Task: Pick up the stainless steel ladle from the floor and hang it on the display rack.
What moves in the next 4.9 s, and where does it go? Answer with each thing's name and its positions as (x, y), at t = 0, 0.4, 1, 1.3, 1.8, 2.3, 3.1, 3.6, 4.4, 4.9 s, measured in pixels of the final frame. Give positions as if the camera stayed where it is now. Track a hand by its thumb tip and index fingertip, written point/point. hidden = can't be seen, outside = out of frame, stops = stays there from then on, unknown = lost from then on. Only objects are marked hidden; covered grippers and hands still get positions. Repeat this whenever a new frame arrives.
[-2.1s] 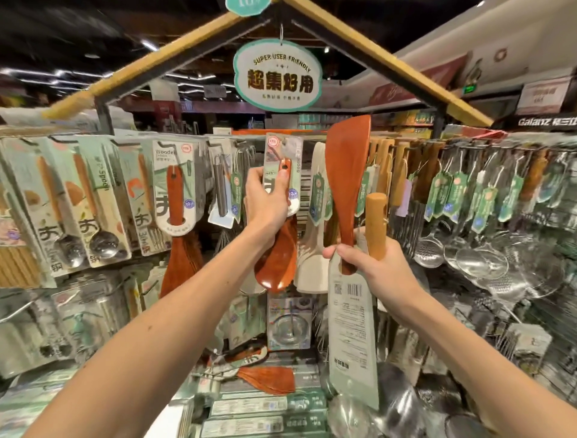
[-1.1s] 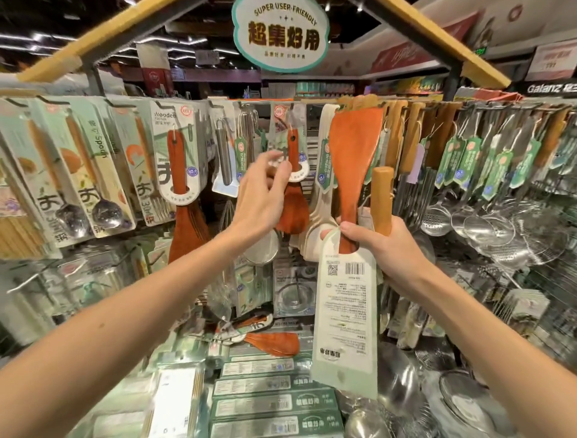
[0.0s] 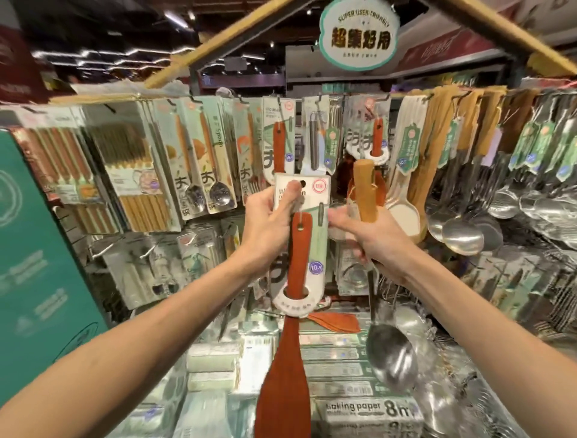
wooden spatula with card label: (293, 312) (290, 283) (285, 202) (283, 198) (278, 186) stops
steel ladle with wooden handle: (373, 280) (326, 265) (320, 200) (322, 197) (334, 212) (345, 269) (414, 296) (499, 239) (518, 205) (480, 184)
left hand: (298, 179)/(304, 200) (285, 203)/(257, 171) (282, 116)/(276, 96) (280, 114)/(271, 101) (279, 125)/(273, 108) (332, 181)/(329, 183) (427, 220)/(433, 222) (522, 149)/(523, 156) (541, 102)/(534, 119) (506, 111)/(490, 126)
right hand: (324, 209)/(326, 223) (293, 203)/(300, 203) (291, 135)/(300, 141) (297, 139)/(300, 141) (306, 146)/(316, 157) (312, 211)/(319, 212) (411, 279)/(413, 271) (502, 207)/(499, 220) (534, 155)/(531, 168) (487, 155)/(491, 168)

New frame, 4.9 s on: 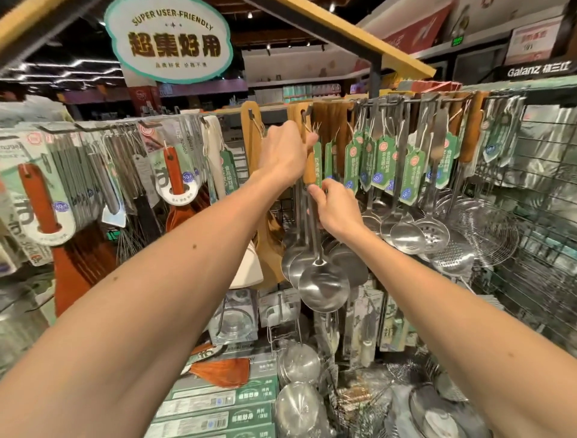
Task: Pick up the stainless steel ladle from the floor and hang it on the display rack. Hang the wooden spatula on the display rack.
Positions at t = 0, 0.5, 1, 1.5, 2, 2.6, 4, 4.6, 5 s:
steel ladle with wooden handle: (315, 217) (296, 213) stops
wooden spatula with card label: (196, 368) (196, 368) (196, 368) (187, 370) (194, 371) (188, 382) outside outside outside
wooden spatula with card label: hidden hidden hidden (214, 350) (214, 350) (201, 375) outside hidden outside
wooden spatula with card label: hidden hidden hidden (191, 373) (197, 375) (192, 386) outside outside outside
left hand: (314, 130)/(305, 148) (299, 177)/(293, 184) (187, 417)/(173, 433) (180, 380)/(179, 354) (190, 368)/(202, 344) (168, 378)/(189, 359) outside outside outside
right hand: (311, 183)/(318, 198) (302, 222)/(309, 221) (217, 415)/(221, 422) (204, 380)/(208, 369) (209, 386)/(216, 364) (213, 387)/(211, 364) outside outside outside

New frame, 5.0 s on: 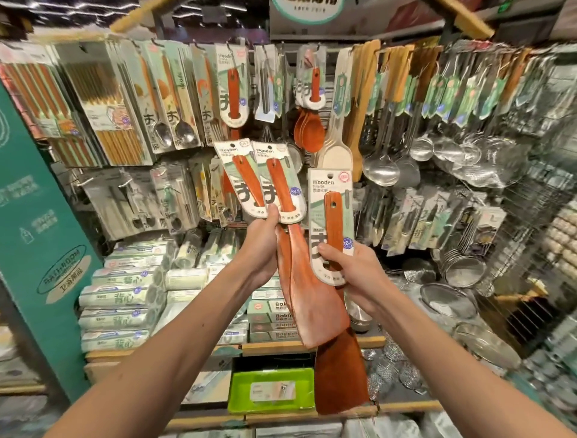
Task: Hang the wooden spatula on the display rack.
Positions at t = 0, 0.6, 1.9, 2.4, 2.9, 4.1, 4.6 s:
wooden spatula with card label: (291, 224) (330, 203) (262, 189) (224, 144) (227, 127) (227, 96) (227, 96)
wooden spatula with card label: (334, 280) (368, 218) (311, 175) (273, 138) (270, 129) (258, 162) (224, 187)
wooden spatula with card label: (269, 219) (347, 210) (299, 171) (262, 135) (260, 126) (277, 163) (263, 182)
left hand: (274, 207)/(297, 212) (338, 180)/(351, 201) (261, 116)/(263, 113) (227, 70)/(228, 61) (228, 55)/(224, 44) (231, 83)/(243, 98) (230, 121)/(233, 121)
right hand: (317, 249)/(316, 244) (355, 192)/(358, 184) (291, 149)/(293, 146) (254, 114)/(256, 107) (253, 103)/(256, 96) (261, 142)/(267, 131) (249, 153)/(253, 147)

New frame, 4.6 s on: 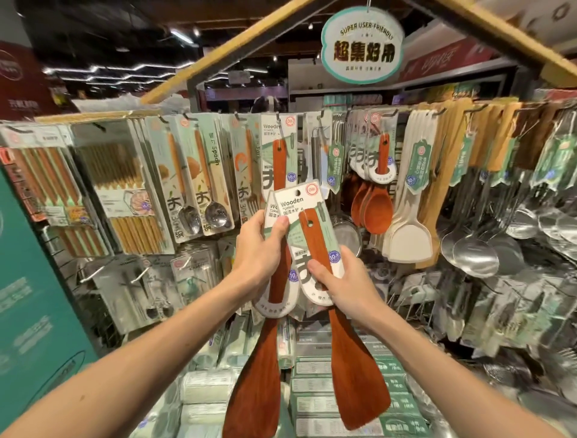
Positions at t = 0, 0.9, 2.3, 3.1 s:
wooden spatula with card label: (274, 312) (275, 215) (270, 152) hidden
wooden spatula with card label: (331, 303) (347, 241) (291, 243) (276, 210)
left hand: (283, 214)/(286, 214) (277, 134)/(280, 131) (290, 182)/(295, 151) (280, 152)/(279, 131)
right hand: (308, 258)/(314, 248) (328, 197)/(334, 192) (287, 206)/(305, 176) (275, 186)/(284, 151)

